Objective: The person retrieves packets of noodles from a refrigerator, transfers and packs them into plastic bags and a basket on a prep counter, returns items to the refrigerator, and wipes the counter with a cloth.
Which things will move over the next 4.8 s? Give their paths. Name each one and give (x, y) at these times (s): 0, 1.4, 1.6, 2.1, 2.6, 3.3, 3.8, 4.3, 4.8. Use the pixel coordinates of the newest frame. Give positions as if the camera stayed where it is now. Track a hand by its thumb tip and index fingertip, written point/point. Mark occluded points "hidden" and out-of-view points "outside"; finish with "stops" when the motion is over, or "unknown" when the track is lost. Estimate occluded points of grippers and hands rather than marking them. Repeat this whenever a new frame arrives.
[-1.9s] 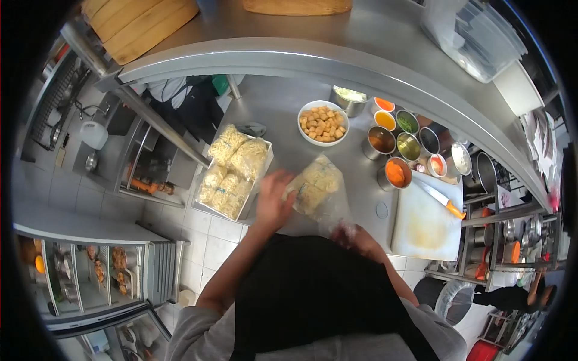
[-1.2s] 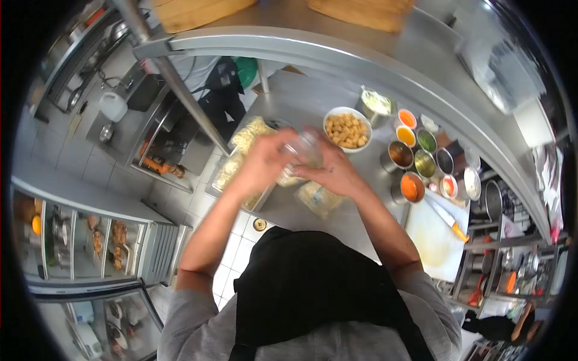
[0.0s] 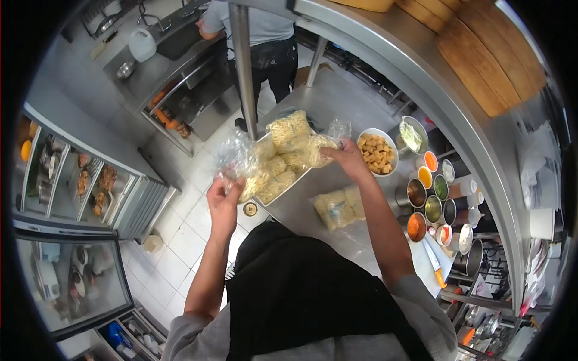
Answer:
small bagged noodle packet: (321, 151) (334, 220) (332, 217) (356, 185) (282, 158) (265, 190) (263, 181) (290, 184) (294, 160)
small bagged noodle packet: (253, 180) (299, 159) (299, 159) (291, 152) (262, 211) (255, 223) (255, 222) (271, 218) (267, 219)
left hand: (241, 181)/(242, 179) (341, 229)/(338, 216) (332, 216)/(326, 181) (276, 130)/(281, 131) (279, 173)/(275, 162) (258, 198)/(257, 197) (257, 194)/(257, 194) (280, 183)/(281, 178) (260, 177)/(265, 172)
right hand: (324, 148)/(325, 141) (345, 204)/(342, 205) (347, 210)/(346, 211) (372, 185)/(373, 192) (301, 153)/(303, 149) (300, 162)/(291, 152) (309, 151)/(304, 147) (292, 179)/(295, 171) (314, 161)/(316, 156)

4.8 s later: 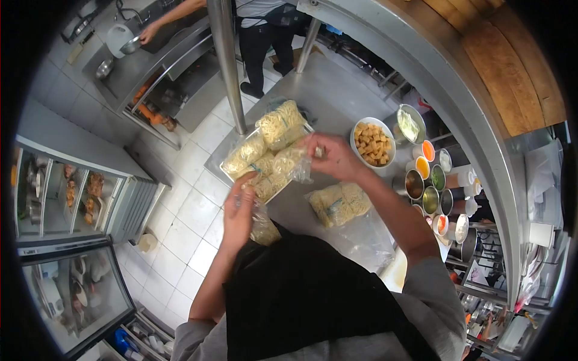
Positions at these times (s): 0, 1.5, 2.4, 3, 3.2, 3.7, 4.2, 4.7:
small bagged noodle packet: (289, 162) hidden (294, 146) (306, 142) (307, 142) hidden hidden hidden
small bagged noodle packet: (264, 231) (308, 164) (323, 204) (361, 152) (350, 144) (298, 152) stops
small bagged noodle packet: (281, 124) (281, 124) (281, 124) (281, 124) (281, 124) (282, 121) (277, 121) (265, 122)
left hand: (252, 186)/(258, 177) (313, 169)/(305, 148) (313, 201)/(312, 191) (298, 150)/(293, 135) (297, 149)/(294, 134) (268, 138)/(265, 120) (309, 177)/(312, 161) (257, 132)/(257, 121)
right hand: (310, 161)/(313, 156) (319, 152)/(321, 153) (340, 194)/(332, 187) (379, 159)/(379, 153) (370, 147)/(368, 141) (321, 151)/(320, 154) (293, 114)/(279, 94) (298, 143)/(278, 141)

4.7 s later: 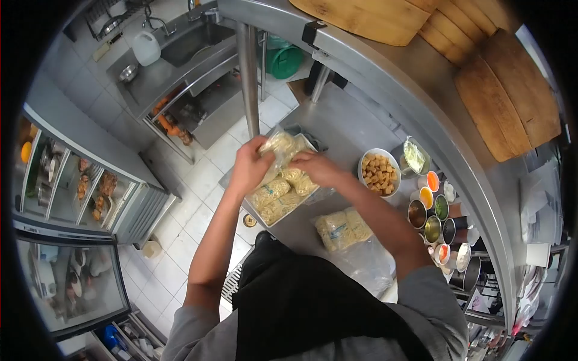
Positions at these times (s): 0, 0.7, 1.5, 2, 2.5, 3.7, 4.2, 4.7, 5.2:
large clear plastic bag of noodle packets: (344, 231) (344, 231) (344, 231) (344, 231) (344, 231) (355, 234) (358, 233) stops
small bagged noodle packet: (279, 148) (295, 150) (289, 156) (283, 143) (288, 151) stops
left hand: (271, 156)/(272, 146) (296, 161)/(293, 128) (289, 162)/(291, 152) (291, 150)/(283, 139) (280, 151)/(279, 132) (333, 233)/(349, 214) (332, 245)/(344, 219) (329, 245)/(341, 224) (334, 249)/(340, 232)
right hand: (308, 169)/(290, 166) (308, 162)/(303, 137) (298, 141)/(302, 141) (298, 131)/(298, 129) (303, 151)/(305, 148) (345, 256)/(370, 236) (357, 251)/(375, 228) (357, 254)/(371, 226) (350, 250)/(371, 225)

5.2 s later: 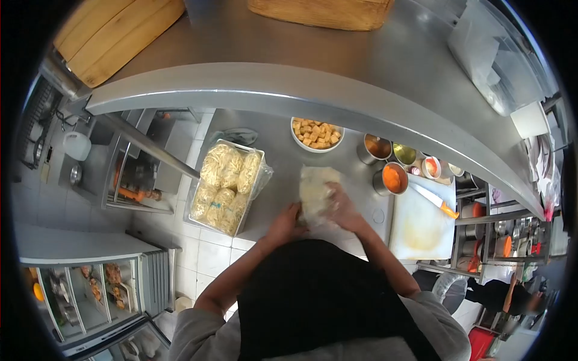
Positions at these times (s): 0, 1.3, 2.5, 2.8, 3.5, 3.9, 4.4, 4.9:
large clear plastic bag of noodle packets: (319, 194) (329, 224) (342, 221) (354, 220) (324, 217) stops
noodle packet with blue print: hidden hidden (367, 218) (378, 226) (374, 225) (373, 225) (404, 238) (392, 214)
left hand: (306, 224)/(303, 206) (329, 193)/(322, 192) (323, 193)/(317, 192) (360, 220)/(364, 206) (365, 234)/(369, 215) (218, 192)/(221, 150) (225, 183)/(239, 149) (230, 177)/(237, 142)
right hand: (318, 219)/(328, 183) (331, 238)/(340, 220) (372, 232)/(376, 226) (379, 241)/(382, 235) (356, 243)/(366, 218) (376, 241)/(379, 218) (410, 266)/(405, 229) (394, 242)/(397, 205)

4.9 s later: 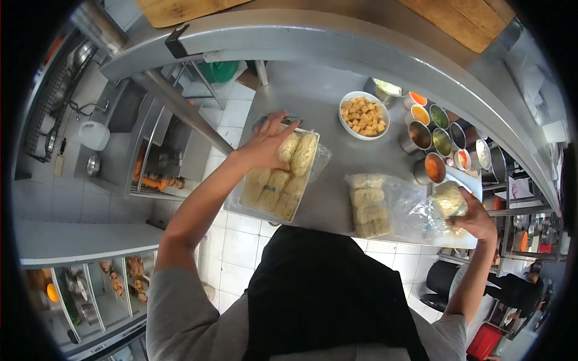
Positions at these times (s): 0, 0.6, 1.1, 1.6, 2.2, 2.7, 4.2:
noodle packet with blue print: (448, 200) (431, 195) (312, 170) (317, 199) (337, 181) (319, 177) (289, 202)
noodle packet with blue print: hidden hidden hidden (284, 194) (287, 216) (265, 219) (251, 200)
left hand: (287, 161)/(297, 125) (275, 218)/(291, 181) (304, 202)/(289, 154) (247, 193)/(290, 188) (278, 226)/(297, 191) (269, 239)/(281, 198) (263, 210)/(251, 181)
right hand: (451, 226)/(450, 192) (436, 217)/(435, 178) (321, 194)/(321, 158) (316, 219)/(305, 184) (328, 201)/(345, 165) (318, 197)/(326, 156) (288, 178)/(291, 169)

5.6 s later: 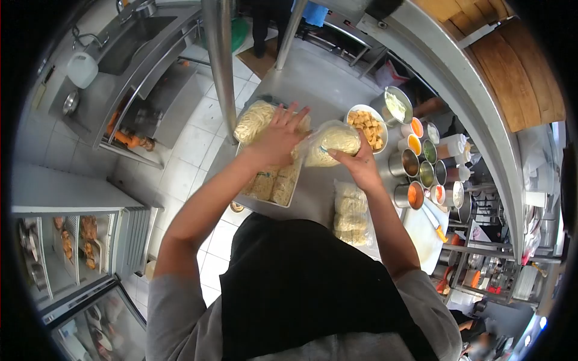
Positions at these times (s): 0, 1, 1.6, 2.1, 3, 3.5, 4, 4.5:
noodle packet with blue print: (331, 144) (283, 156) (281, 157) (283, 157) stops
left hand: (292, 152)/(308, 132) (287, 129)/(309, 124) (286, 139)/(311, 124) (295, 138)/(319, 115) (341, 213)/(335, 202) (339, 210)/(334, 207) (339, 183)/(339, 183) (349, 185)/(352, 186)
right hand: (332, 151)/(344, 129) (287, 169)/(289, 149) (290, 164)/(286, 151) (288, 162)/(282, 153) (393, 238)/(391, 235) (388, 228)/(386, 226) (366, 203)/(369, 193) (370, 216)/(374, 194)

